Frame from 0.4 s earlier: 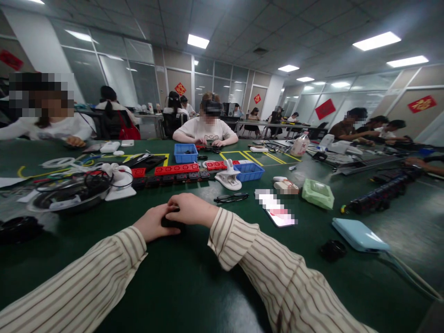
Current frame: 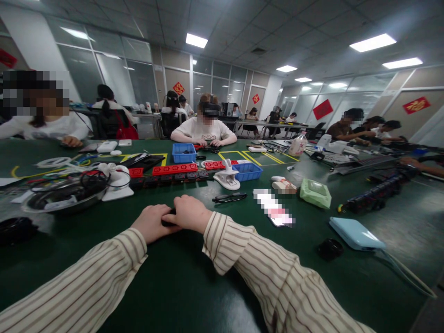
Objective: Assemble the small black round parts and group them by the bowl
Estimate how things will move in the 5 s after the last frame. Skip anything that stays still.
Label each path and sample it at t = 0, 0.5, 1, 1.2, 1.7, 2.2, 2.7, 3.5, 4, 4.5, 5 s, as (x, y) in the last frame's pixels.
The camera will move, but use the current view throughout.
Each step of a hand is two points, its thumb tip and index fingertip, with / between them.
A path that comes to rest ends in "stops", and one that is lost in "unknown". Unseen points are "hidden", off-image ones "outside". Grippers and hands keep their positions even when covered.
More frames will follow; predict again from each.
left hand: (179, 226)/(169, 223) (175, 231)/(178, 213) (171, 227)/(172, 220) (168, 226)/(174, 219) (174, 225)/(171, 212) (171, 228)/(173, 217) (170, 225)/(170, 217) (171, 227)/(172, 217) (177, 230)/(173, 213) (171, 230)/(175, 217) (172, 230)/(171, 220)
right hand: (162, 217)/(176, 208) (165, 216)/(165, 209) (154, 220)/(171, 209) (161, 221)/(166, 215) (162, 218)/(173, 207) (165, 222)/(161, 205) (167, 221)/(167, 212) (167, 220)/(167, 213) (163, 216)/(173, 202) (167, 222)/(161, 218) (159, 220)/(171, 211)

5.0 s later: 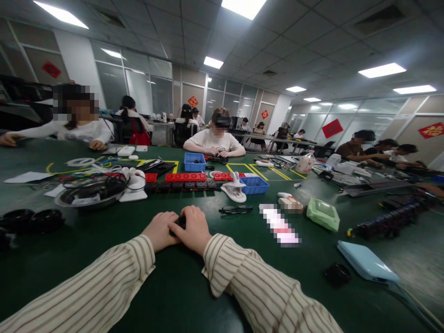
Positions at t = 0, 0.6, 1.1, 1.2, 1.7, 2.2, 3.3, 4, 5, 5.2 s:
right hand: (170, 225)/(181, 217) (172, 224)/(180, 208) (177, 228)/(174, 227) (178, 229)/(172, 229) (175, 221)/(181, 216) (176, 224)/(176, 213) (175, 226)/(174, 222) (174, 226)/(175, 222) (176, 228)/(171, 224) (175, 223)/(176, 214)

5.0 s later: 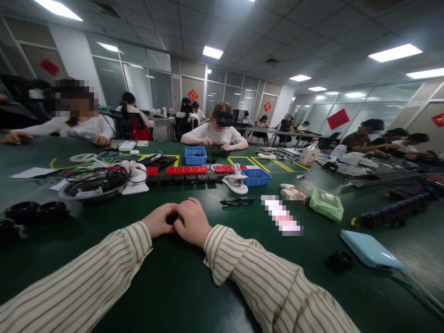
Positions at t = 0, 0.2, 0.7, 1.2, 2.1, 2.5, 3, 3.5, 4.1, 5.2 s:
black round plastic part: (171, 218) (174, 218) (175, 219) (177, 217) (59, 229) (32, 228) (24, 233) stops
black round plastic ring: (176, 216) (181, 213) (181, 213) (183, 206) (190, 207) (189, 206) (174, 217) (67, 208) (1, 220) (23, 225)
left hand: (177, 226)/(184, 216) (181, 229)/(185, 210) (181, 227)/(184, 214) (182, 226)/(183, 216) (73, 232)/(62, 218) (47, 230)/(32, 217) (179, 225)/(177, 202) (81, 216)/(83, 195) (32, 216)/(23, 213) (134, 234)/(130, 209)
right hand: (177, 218)/(172, 214) (176, 213)/(177, 204) (177, 214)/(178, 212) (176, 210)/(179, 200) (188, 213)/(188, 201) (188, 212)/(188, 199) (181, 208)/(184, 194) (186, 201)/(186, 202) (187, 201)/(187, 204) (190, 199)/(189, 204)

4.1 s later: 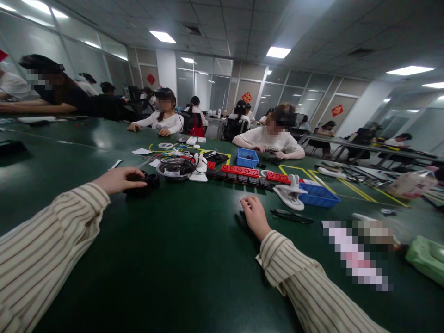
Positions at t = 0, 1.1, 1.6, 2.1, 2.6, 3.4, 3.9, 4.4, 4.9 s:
black round plastic part: outside outside outside outside (259, 239) hidden hidden hidden hidden
left hand: (150, 181)/(143, 178) (210, 217)/(204, 195) (281, 295)/(281, 252) (272, 286)/(277, 253) (238, 249)/(244, 229) (240, 249)/(245, 230) (234, 222)/(233, 201) (217, 220)/(220, 203) (220, 210)/(223, 207)
right hand: (243, 200)/(240, 203) (245, 199)/(243, 203) outside (316, 331)/outside (256, 232)/(252, 233) outside (234, 208)/(233, 207) (216, 204)/(217, 202) (220, 199)/(220, 193)

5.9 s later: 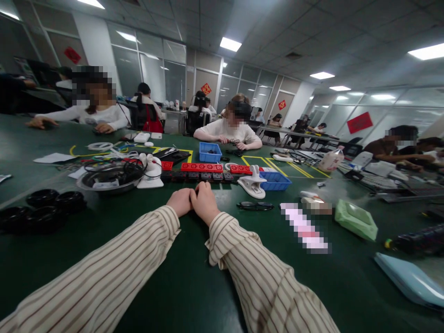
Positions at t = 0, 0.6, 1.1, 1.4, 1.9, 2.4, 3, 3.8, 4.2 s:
black round plastic part: hidden (196, 211) (202, 210) (201, 207) (200, 209) (200, 208) (206, 206) (205, 207) (201, 209)
left hand: (195, 199)/(194, 199) (201, 218)/(203, 210) (203, 219)/(197, 206) (203, 215)/(199, 208) (208, 222)/(200, 200) (204, 217)/(201, 206) (207, 217)/(199, 205) (205, 217)/(201, 206) (204, 219)/(202, 204)
right hand: (193, 190)/(195, 190) (203, 211)/(194, 208) (199, 207)/(207, 197) (199, 205)/(203, 202) (204, 199)/(207, 195) (202, 207)/(196, 205) (197, 205)/(204, 203) (197, 207)/(204, 202) (201, 209)/(200, 195)

